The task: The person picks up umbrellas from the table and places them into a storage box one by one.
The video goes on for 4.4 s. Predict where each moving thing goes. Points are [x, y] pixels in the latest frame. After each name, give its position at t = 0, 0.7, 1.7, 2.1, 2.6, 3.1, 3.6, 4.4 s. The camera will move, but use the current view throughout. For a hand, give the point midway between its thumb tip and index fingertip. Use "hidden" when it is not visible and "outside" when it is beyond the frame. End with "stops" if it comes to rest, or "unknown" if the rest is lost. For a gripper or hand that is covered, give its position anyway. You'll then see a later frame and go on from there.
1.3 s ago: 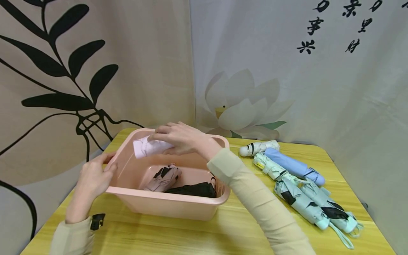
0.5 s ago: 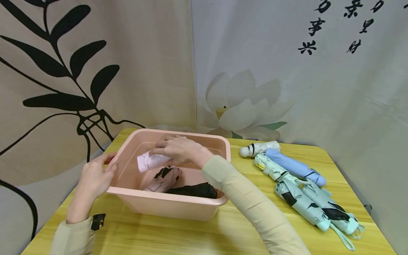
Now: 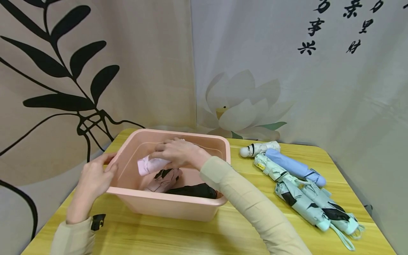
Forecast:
light pink folded umbrella: [161, 161] [208, 176] stops
right hand: [155, 163] [155, 154] [205, 143] [229, 143] [254, 155] [263, 163] stops

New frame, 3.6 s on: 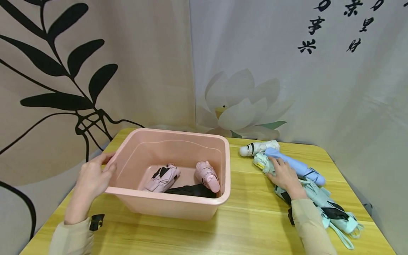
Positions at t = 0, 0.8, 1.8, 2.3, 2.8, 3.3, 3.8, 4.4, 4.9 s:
mint umbrella with yellow tag: [273, 169] [273, 170] [272, 168] [270, 164] [269, 159] [265, 151] [260, 142] [250, 132] [237, 125]
right hand: [263, 165] [262, 164] [261, 163] [260, 161] [258, 159] [256, 151] [252, 141] [241, 132] [226, 125]

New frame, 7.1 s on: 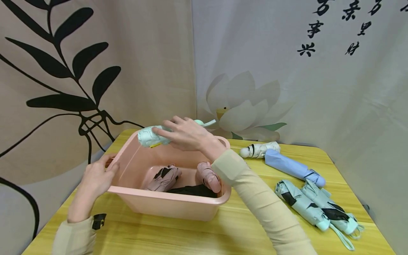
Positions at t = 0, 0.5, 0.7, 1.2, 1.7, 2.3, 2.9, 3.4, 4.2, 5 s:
mint umbrella with yellow tag: [168, 133] [164, 141] [166, 145] [168, 149] [170, 154] [171, 157] [176, 161] stops
right hand: [159, 135] [154, 144] [155, 147] [156, 153] [159, 157] [159, 159] [157, 155] [163, 146] [210, 132] [266, 144]

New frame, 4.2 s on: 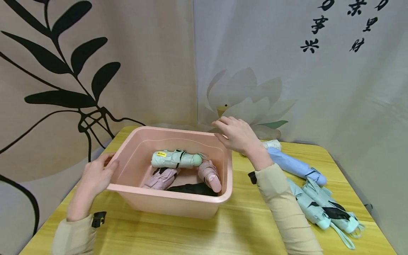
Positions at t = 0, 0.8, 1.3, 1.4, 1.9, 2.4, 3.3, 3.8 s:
right hand: [210, 130] [267, 142] [277, 153] [278, 155] [280, 159] stops

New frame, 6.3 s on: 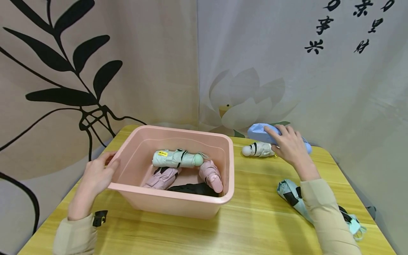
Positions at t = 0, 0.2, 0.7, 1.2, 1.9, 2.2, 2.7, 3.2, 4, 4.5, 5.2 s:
blue folded umbrella: [279, 138] [276, 135] [266, 128] [248, 123] [212, 125] [200, 128] [185, 136] [173, 141] [168, 152] [171, 156] [174, 175]
right hand: [264, 136] [262, 133] [251, 127] [232, 124] [196, 127] [184, 132] [167, 139] [157, 145] [151, 156] [155, 158] [159, 154]

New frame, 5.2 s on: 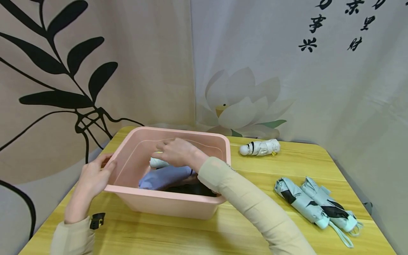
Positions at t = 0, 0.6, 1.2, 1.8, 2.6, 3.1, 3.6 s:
teal and black folded umbrella: [301, 202] [301, 202] [301, 202] [301, 202] [301, 202] [299, 200] [293, 197]
right hand: [155, 155] [163, 141] [208, 135] [260, 163] [280, 189] [279, 189] [274, 185]

